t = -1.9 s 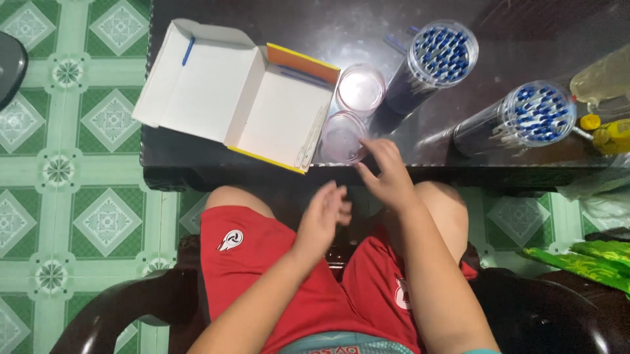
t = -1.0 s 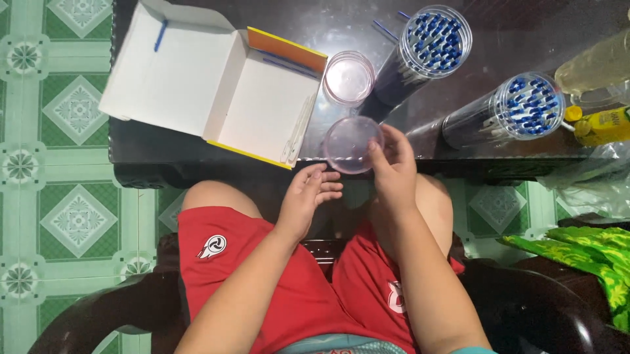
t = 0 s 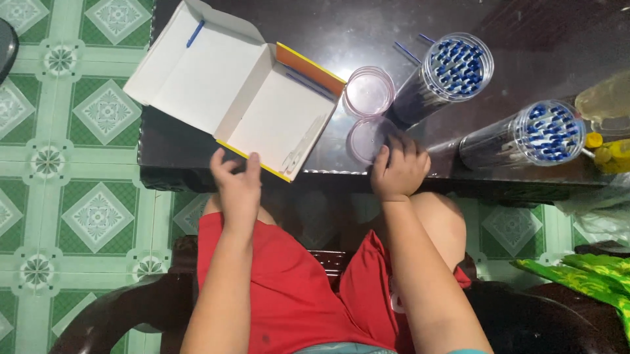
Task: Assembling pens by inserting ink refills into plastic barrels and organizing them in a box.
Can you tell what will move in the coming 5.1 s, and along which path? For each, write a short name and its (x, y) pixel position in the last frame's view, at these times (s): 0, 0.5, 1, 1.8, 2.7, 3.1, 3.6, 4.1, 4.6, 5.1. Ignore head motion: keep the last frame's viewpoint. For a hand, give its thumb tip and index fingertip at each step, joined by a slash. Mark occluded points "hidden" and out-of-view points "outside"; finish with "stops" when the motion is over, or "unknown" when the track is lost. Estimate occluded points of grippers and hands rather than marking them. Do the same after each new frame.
open white and yellow cardboard box: (244, 92) (256, 78) (264, 67) stops
clear pen barrel with white grip: hidden hidden hidden hidden (375, 169) (289, 258) (284, 249) (282, 219) (282, 225) (285, 226)
blue pen cap: hidden hidden hidden hidden hidden hidden hidden (234, 224) (238, 234) (241, 243)
left hand: (258, 158)/(219, 152) (269, 138)/(236, 135) (440, 132)/(417, 63) (455, 78)/(442, 69) (359, 160)/(354, 153) (258, 257)/(254, 262) (255, 231)/(230, 254) (229, 197)/(230, 211) (245, 215)/(244, 224) (245, 204)/(236, 239)
right hand: (381, 146)/(387, 135) (383, 151)/(388, 140) (385, 152)/(391, 143) (395, 149)/(401, 136) (392, 189)/(379, 173) (314, 257)/(307, 264) (312, 255)/(304, 249) (308, 228)/(303, 218) (304, 232)/(299, 223) (318, 234)/(309, 234)

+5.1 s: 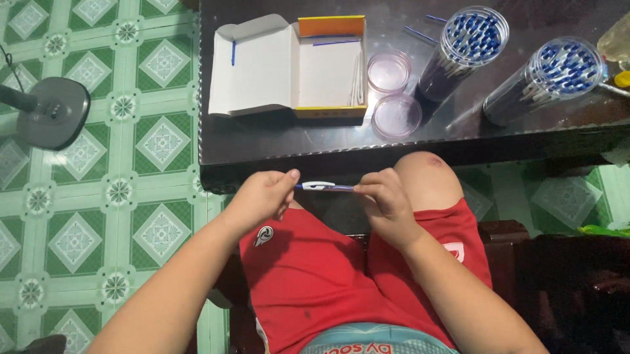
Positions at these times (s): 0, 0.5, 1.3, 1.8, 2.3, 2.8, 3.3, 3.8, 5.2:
clear pen barrel with white grip: (330, 187) (333, 184) (334, 181) (343, 161) (341, 157) (320, 193) (361, 210) (366, 188) (433, 132)
blue pen cap: (297, 186) (295, 179) (289, 180) (268, 116) (251, 105) (242, 102) stops
left hand: (294, 172)/(289, 203) (285, 177)/(285, 175) (278, 179)/(288, 174) (256, 129)/(264, 113) (248, 107)/(247, 104) (294, 204)/(300, 189) (337, 232)/(348, 222) (323, 220)/(332, 217) (280, 197)/(282, 195)
right hand: (360, 192)/(352, 190) (356, 188)/(352, 182) (352, 186)/(350, 178) (353, 172)/(355, 165) (352, 171)/(354, 163) (336, 191)/(331, 184) (355, 219)/(347, 210) (370, 188)/(369, 178) (407, 113)/(398, 122)

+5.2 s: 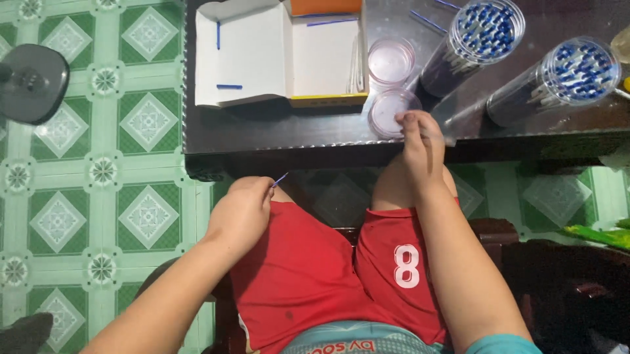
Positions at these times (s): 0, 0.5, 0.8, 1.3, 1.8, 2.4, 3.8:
clear pen barrel with white grip: (433, 134) (356, 58) (324, 40) (324, 40) hidden hidden hidden
blue ink refill: (280, 180) (278, 152) (259, 153) (307, 110) hidden hidden (309, 20)
clear pen barrel with white grip: hidden hidden hidden hidden hidden (521, 0) (229, 113)
left hand: (268, 195)/(270, 191) (277, 161)/(284, 163) (258, 156)/(268, 156) (281, 129)/(285, 121) (329, 63)/(333, 61) (352, 32)/outside (214, 134)/(228, 111)
right hand: (407, 110)/(397, 118) (345, 76)/(358, 49) (372, 116)/(367, 102) (481, 34)/(490, 26) (494, 28)/(488, 13) (545, 1)/outside (267, 81)/(262, 80)

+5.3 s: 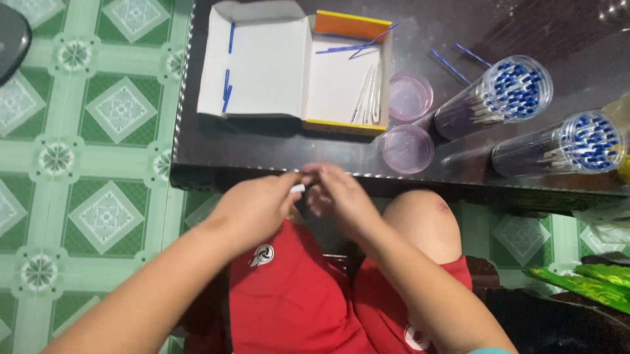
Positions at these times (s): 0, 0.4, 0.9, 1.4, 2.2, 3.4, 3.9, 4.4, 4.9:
clear pen barrel with white grip: (297, 188) (252, 196) (353, 144) (341, 100) hidden (335, 86) stops
clear pen barrel with white grip: hidden hidden hidden hidden hidden (291, 165) (230, 147) (237, 143) (237, 103)
left hand: (295, 195)/(298, 179) (277, 216)/(284, 204) (337, 161)/(349, 144) (357, 107)/(367, 102) (343, 96)/(343, 97) (289, 173)/(296, 159) (254, 155)/(263, 154) (263, 154)/(269, 150) (220, 117)/(240, 99)
right hand: (322, 170)/(306, 168) (296, 182)/(290, 193) (407, 159)/(403, 145) (522, 97)/(538, 101) unknown

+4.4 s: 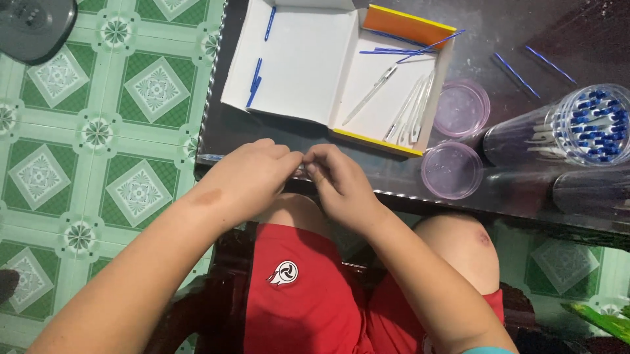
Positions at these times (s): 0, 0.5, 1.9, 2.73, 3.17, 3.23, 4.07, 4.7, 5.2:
open white and yellow cardboard box: (345, 69) (345, 69) (345, 69) (345, 69) (345, 69) (345, 69) (345, 69) (350, 77) (323, 110)
clear pen barrel with white grip: (258, 163) (261, 121) hidden (356, 99) (333, 81) (335, 83) (360, 102) stops
blue pen cap: hidden (285, 109) hidden (278, 45) stops
blue ink refill: (211, 157) hidden (363, 45) (302, 104) stops
left hand: (285, 178)/(293, 172) (241, 138)/(265, 115) (316, 49)/(322, 45) (431, 142)/(426, 143) (415, 109)/(416, 104) (408, 105)/(406, 99) (339, 189)/(349, 187) (346, 152)/(361, 137) (384, 145)/(388, 142)
right hand: (313, 162)/(305, 159) (308, 99)/(302, 90) (348, 279)/(331, 258) (338, 251)/(327, 229) (350, 252)/(343, 247) (352, 252)/(342, 239) (599, 136)/(597, 128) (608, 139)/(589, 128) outside

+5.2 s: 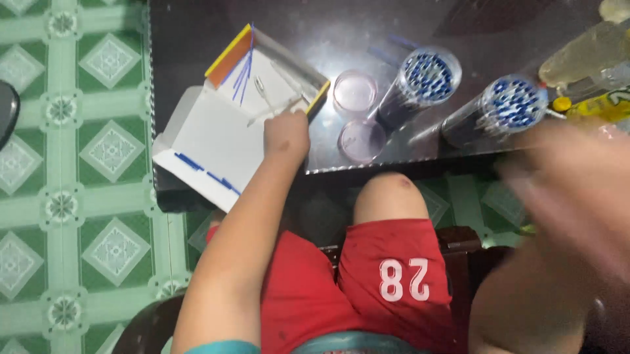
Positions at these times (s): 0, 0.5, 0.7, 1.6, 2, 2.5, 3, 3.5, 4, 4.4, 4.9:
open white and yellow cardboard box: (242, 118) (258, 128) (254, 130) (243, 132) stops
clear pen with blue cap: hidden hidden hidden (416, 77) (253, 196) (254, 212) (253, 212) (253, 211) (256, 213) (256, 221) (226, 211)
left hand: (294, 130)/(299, 128) (302, 91)/(302, 93) (292, 75)/(285, 83) (243, 251)/(232, 218) (232, 210)/(247, 194) (247, 215)/(255, 223) (244, 213)/(251, 223) (244, 210)/(246, 230) (250, 220)/(256, 235) (248, 227)/(252, 237) (234, 221)/(244, 214)

